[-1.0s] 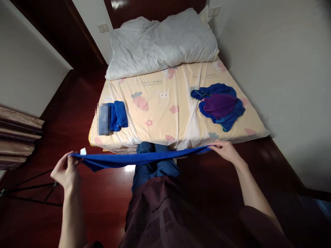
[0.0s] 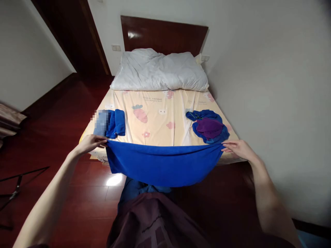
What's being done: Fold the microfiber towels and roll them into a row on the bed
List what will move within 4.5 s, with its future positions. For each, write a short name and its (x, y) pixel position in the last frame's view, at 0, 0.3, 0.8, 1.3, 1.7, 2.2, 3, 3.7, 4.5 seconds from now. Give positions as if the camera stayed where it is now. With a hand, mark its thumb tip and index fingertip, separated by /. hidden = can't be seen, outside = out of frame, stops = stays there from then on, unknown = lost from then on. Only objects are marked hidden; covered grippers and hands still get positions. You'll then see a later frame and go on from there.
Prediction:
blue microfiber towel: (164, 164) (165, 133) (164, 122) (163, 138) (162, 139) (161, 139) (159, 135) stops
left hand: (107, 144)/(107, 143) (115, 114)/(114, 114) (123, 127)/(124, 127) (126, 149)/(126, 151) (128, 137)/(130, 132) (128, 131)/(127, 129) (134, 117)/(130, 117) (140, 122)/(134, 119) (142, 160)/(140, 154)
right hand: (222, 146)/(222, 145) (215, 120)/(216, 121) (206, 133)/(205, 132) (201, 149)/(198, 147) (196, 135)/(197, 131) (199, 127)/(200, 127) (193, 122)/(194, 122) (192, 123)/(196, 121) (187, 155)/(188, 150)

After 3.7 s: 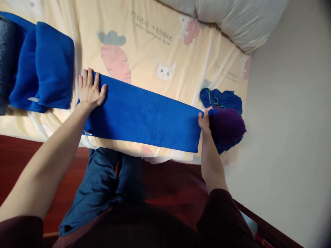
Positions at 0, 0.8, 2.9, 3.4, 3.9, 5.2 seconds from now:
left hand: (108, 87)/(97, 74) (100, 171)/(99, 157) (142, 138)/(153, 132) (143, 139)/(154, 133) (144, 140)/(154, 134) (146, 140)/(154, 135)
right hand: (200, 111)/(205, 109) (175, 167)/(178, 156) unknown

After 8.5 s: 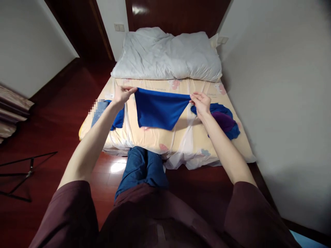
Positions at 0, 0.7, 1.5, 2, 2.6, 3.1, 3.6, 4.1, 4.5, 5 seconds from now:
blue microfiber towel: (159, 108) (156, 130) (156, 132) (156, 132) (155, 134) (155, 134) (154, 135) (154, 136) (154, 134) (156, 132)
left hand: (139, 89)/(136, 91) (142, 142)/(137, 145) (138, 146)/(136, 147) (138, 145)/(136, 148) (137, 147)/(132, 146) (137, 146)/(136, 148) (139, 126)/(140, 124) (147, 116)/(148, 116) (144, 112)/(144, 114) (144, 111)/(143, 112)
right hand: (188, 94)/(193, 95) (169, 145)/(172, 145) (169, 151)/(175, 150) (170, 149)/(173, 147) (170, 149)/(171, 151) (170, 125)/(171, 123) (171, 119)/(170, 118) (170, 119)/(169, 119) (171, 116)/(170, 117) (171, 114)/(172, 116)

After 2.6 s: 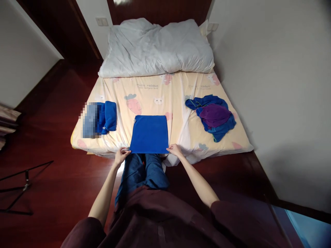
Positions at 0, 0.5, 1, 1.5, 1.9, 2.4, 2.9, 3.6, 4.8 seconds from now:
left hand: (132, 150)/(127, 149) (133, 149)/(132, 151) (132, 128)/(134, 126) (141, 117)/(141, 116) (137, 113)/(137, 114) (137, 111)/(137, 113) (138, 111)/(136, 113) (143, 117)/(143, 112) (146, 118)/(144, 112)
right hand: (167, 148)/(168, 150) (165, 123)/(166, 121) (165, 117)/(165, 116) (165, 117)/(164, 117) (165, 113)/(164, 115) (166, 112)/(166, 113) (166, 111)/(167, 113) (166, 112)/(167, 112) (158, 117)/(161, 112)

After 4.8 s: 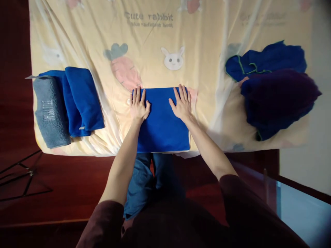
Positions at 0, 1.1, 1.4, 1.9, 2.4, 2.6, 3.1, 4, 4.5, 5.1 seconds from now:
left hand: (148, 100)/(144, 88) (144, 140)/(138, 128) (143, 157)/(136, 145) (139, 155)/(137, 146) (130, 150)/(136, 143) (132, 145)/(135, 141) (133, 152)/(134, 147) (131, 144)/(131, 141) (140, 152)/(144, 139) (137, 146)/(144, 137)
right hand: (170, 98)/(175, 86) (180, 135)/(184, 123) (179, 152)/(183, 140) (186, 151)/(183, 143) (187, 148)/(181, 139) (188, 147)/(181, 139) (187, 143)/(184, 142) (187, 141)/(186, 137) (180, 149)/(173, 140) (181, 143)/(175, 135)

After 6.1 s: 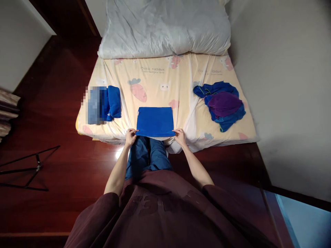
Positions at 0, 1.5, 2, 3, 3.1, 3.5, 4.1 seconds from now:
left hand: (138, 133)/(138, 131) (141, 135)/(145, 126) (139, 133)/(144, 127) (137, 130)/(136, 132) (137, 129)/(136, 132) (139, 133)/(138, 128) (138, 133)/(144, 126)
right hand: (174, 135)/(172, 131) (170, 134)/(166, 128) (172, 133)/(168, 128) (174, 131)/(174, 128) (174, 131)/(174, 128) (174, 131)/(175, 127) (170, 134)/(166, 126)

